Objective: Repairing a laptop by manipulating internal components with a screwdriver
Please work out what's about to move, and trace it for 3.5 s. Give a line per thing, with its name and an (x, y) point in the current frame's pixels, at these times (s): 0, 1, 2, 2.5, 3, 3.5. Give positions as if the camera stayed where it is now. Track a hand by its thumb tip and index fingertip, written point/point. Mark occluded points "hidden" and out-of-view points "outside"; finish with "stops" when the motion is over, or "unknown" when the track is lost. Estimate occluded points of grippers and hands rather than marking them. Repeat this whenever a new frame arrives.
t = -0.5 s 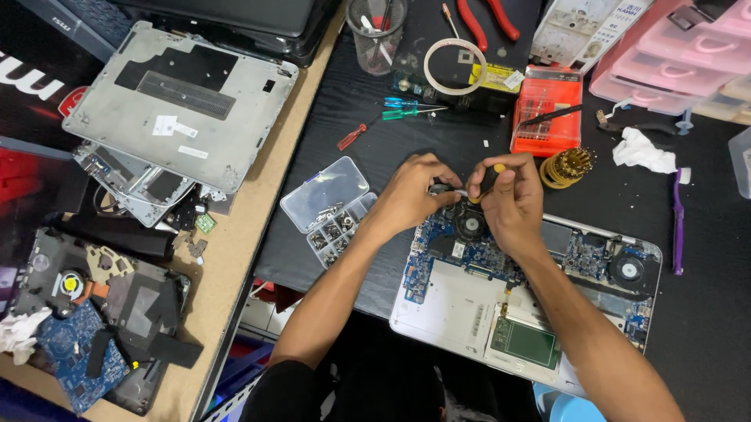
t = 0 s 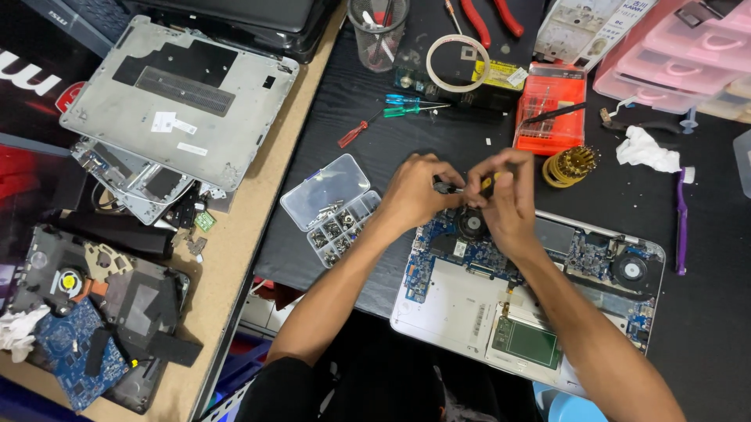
right hand: (509, 174)/(489, 166) (513, 178)/(493, 162) (514, 169)/(508, 158) (499, 180)/(471, 185) (508, 173)/(476, 185) (518, 172)/(480, 186)

